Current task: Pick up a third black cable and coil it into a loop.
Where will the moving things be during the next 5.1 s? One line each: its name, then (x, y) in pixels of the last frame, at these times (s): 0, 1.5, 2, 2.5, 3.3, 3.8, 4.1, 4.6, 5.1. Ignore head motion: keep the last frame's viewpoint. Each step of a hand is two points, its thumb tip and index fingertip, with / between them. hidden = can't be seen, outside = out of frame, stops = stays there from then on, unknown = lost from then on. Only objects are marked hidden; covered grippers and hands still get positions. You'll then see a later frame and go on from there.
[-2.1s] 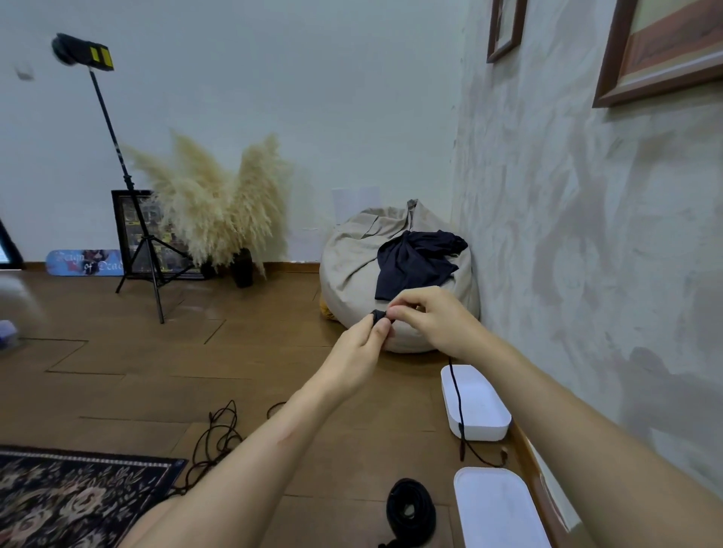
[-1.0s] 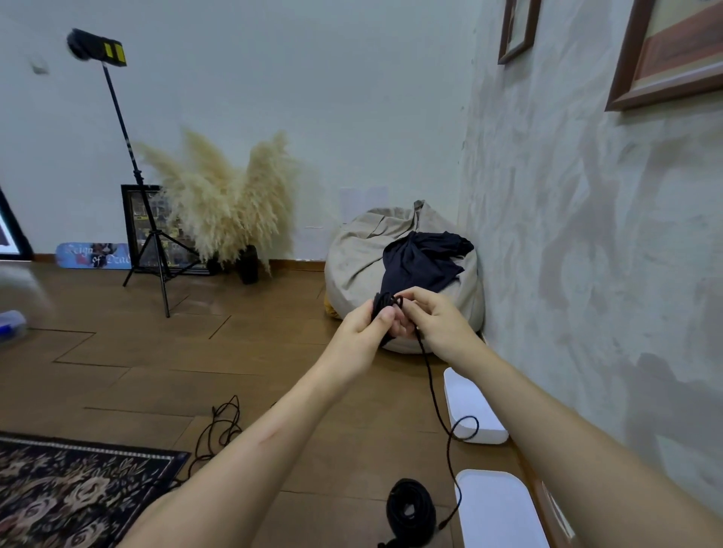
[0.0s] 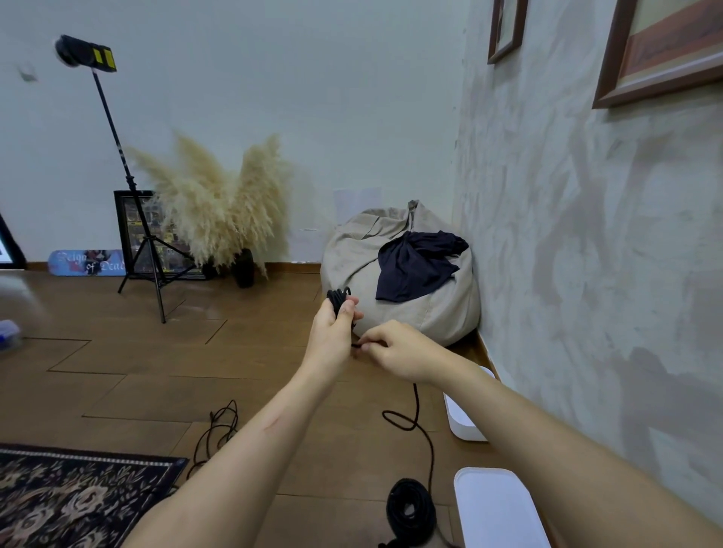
black USB cable: (339, 298) (384, 312) (373, 303) (343, 300) (376, 338) (374, 340) (372, 339) (374, 342) (363, 335)
left hand: (343, 300)/(353, 297) (390, 314)/(400, 332) (381, 304)/(389, 321) (351, 302)/(357, 311) (386, 340)/(382, 357) (381, 338)/(372, 360) (378, 339)/(368, 360) (381, 342)/(370, 365) (369, 330)/(374, 354)
right hand: (365, 343)/(353, 357) (397, 302)/(388, 308) (391, 315)/(382, 327) (359, 360)/(355, 377) (384, 336)/(386, 344) (383, 334)/(381, 330) (389, 339)/(381, 336) (384, 345)/(395, 347) (393, 328)/(399, 343)

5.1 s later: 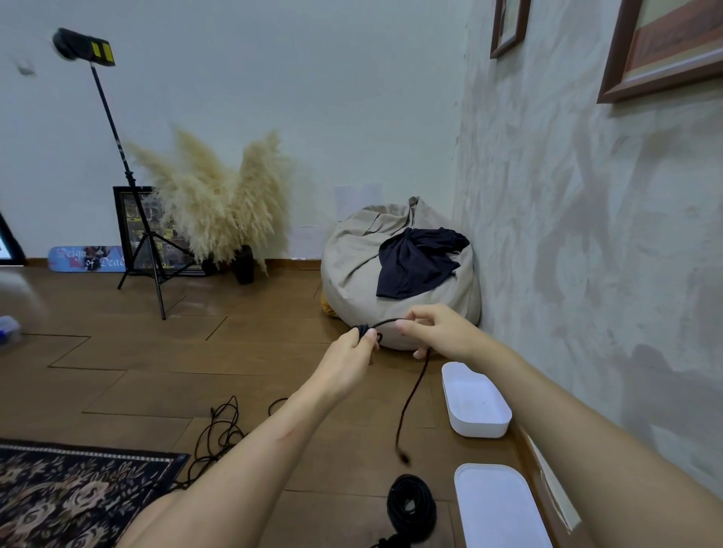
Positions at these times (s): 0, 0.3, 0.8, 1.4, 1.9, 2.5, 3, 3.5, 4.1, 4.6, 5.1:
black USB cable: (365, 331) (378, 326) (383, 309) (342, 303) (385, 328) (383, 326) (383, 321) (381, 319) (387, 328) (387, 325) (377, 328)
left hand: (371, 327)/(376, 351) (388, 322)/(394, 346) (388, 304)/(396, 327) (354, 301)/(360, 311) (397, 321)/(408, 338) (396, 324)/(402, 340) (389, 318)/(397, 343) (383, 319)/(392, 340) (391, 329)/(387, 358) (385, 321)/(383, 354) (370, 305)/(374, 350)
right hand: (395, 324)/(401, 339) (403, 298)/(399, 305) (396, 309)/(383, 321) (366, 350)/(369, 372) (397, 322)/(396, 335) (398, 317)/(400, 320) (403, 313)/(400, 317) (401, 318)/(389, 313) (399, 338)/(372, 311) (393, 338)/(373, 321) (384, 334)/(364, 323)

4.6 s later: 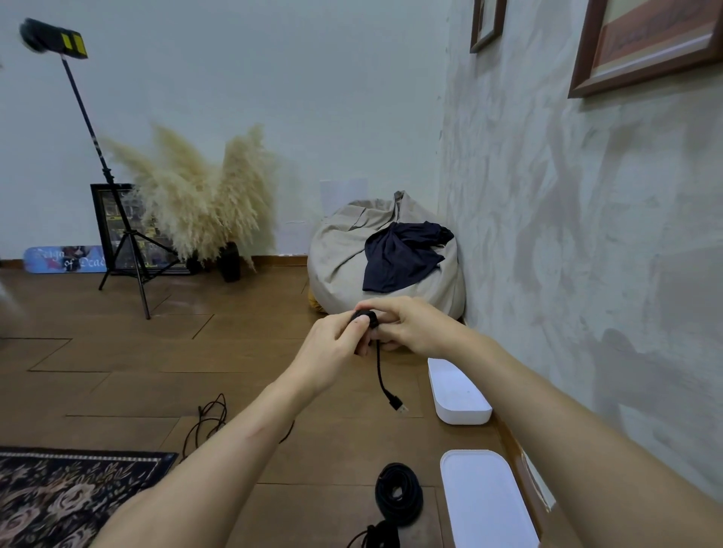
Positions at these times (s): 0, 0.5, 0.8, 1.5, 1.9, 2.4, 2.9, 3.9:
black USB cable: (367, 318) (358, 320) (364, 320) (367, 310) (373, 315) (363, 339) (370, 319) (370, 322)
left hand: (364, 314)/(363, 345) (350, 298)/(355, 341) (354, 298)/(359, 343) (358, 290)/(368, 329) (363, 301)/(374, 326) (365, 319)/(380, 338) (387, 325)/(376, 326) (363, 319)/(356, 338)
right hand: (374, 330)/(354, 314) (364, 326)/(344, 316) (369, 326)/(346, 317) (374, 314)/(351, 307) (374, 319)/(353, 311) (383, 327)/(355, 325) (389, 319)/(360, 314) (371, 327)/(360, 315)

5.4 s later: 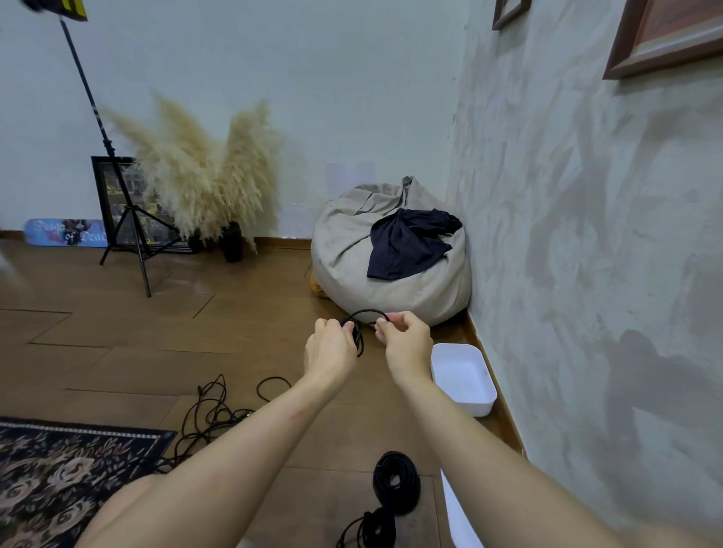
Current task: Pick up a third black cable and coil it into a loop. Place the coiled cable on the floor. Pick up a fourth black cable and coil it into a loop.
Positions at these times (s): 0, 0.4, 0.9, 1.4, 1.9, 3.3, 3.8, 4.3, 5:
black USB cable: (357, 333) (357, 347) (366, 369) (362, 389) (371, 404) (362, 430) (354, 451) (357, 464) (353, 483)
left hand: (344, 317)/(339, 335) (344, 336)/(338, 350) (359, 368)/(355, 378) (358, 390)/(359, 403) (368, 415)/(370, 419) (352, 443)/(356, 431) (340, 453)/(341, 453) (350, 466)/(342, 460) (331, 463)/(322, 457)
right hand: (384, 319)/(381, 323) (368, 347)/(368, 347) (376, 372)/(370, 390) (372, 398)/(372, 414) (362, 405)/(368, 423) (363, 431)/(362, 426) (353, 451)/(356, 448) (364, 453)/(362, 443) (352, 455)/(351, 452)

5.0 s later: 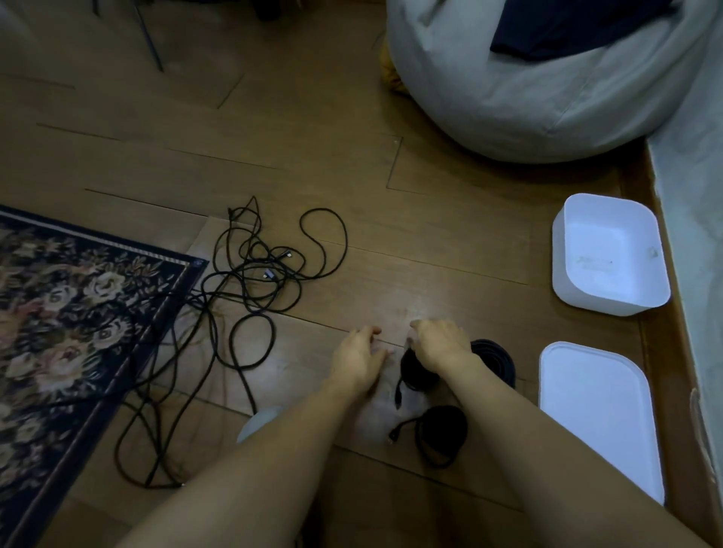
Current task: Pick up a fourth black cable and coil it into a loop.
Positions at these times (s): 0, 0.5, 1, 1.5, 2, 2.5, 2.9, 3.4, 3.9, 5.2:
thin black cable: (269, 255) (269, 255) (269, 255) (346, 224) (494, 76) (496, 28) (483, 8) (557, 15) (491, 50) outside
left hand: (390, 345)/(379, 332) (290, 319)/(289, 307) (285, 311)/(286, 307) (309, 228)/(298, 241) (400, 68)/(397, 56) (342, 4)/outside outside outside/(558, 8) outside/(299, 11) (635, 75)/(578, 27)
right hand: (421, 340)/(418, 331) (328, 322)/(327, 312) (293, 306)/(294, 302) (383, 208)/(398, 221) (715, 30)/outside outside outside outside/(669, 14) outside (709, 99)/(689, 125)

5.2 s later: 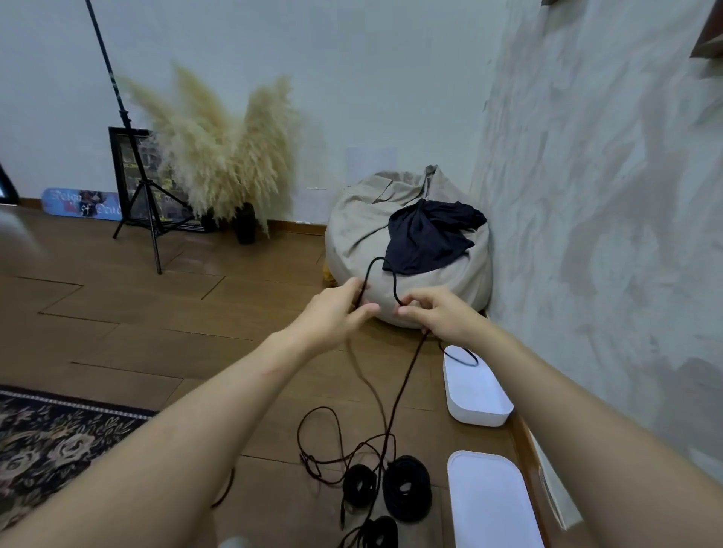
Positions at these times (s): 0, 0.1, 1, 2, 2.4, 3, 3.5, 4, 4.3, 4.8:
thin black cable: (378, 260) (375, 255) (390, 315) (390, 339) (388, 341) (381, 330) (387, 333) (384, 334) (369, 313) (367, 287)
left hand: (376, 303)/(368, 290) (380, 288)/(371, 281) (361, 303)/(350, 313) (382, 330)/(378, 334) (358, 334)/(351, 341) (366, 319)/(367, 328) (376, 326)/(374, 336) (377, 343)/(380, 336) (333, 306)/(334, 314) (307, 298)/(308, 312)
right hand: (396, 308)/(395, 314) (389, 307)/(386, 311) (418, 326)/(413, 326) (409, 324)/(394, 329) (425, 334)/(403, 335) (394, 336)/(395, 338) (395, 336)/(396, 339) (393, 323)/(394, 326) (405, 316)/(408, 325) (424, 304)/(425, 308)

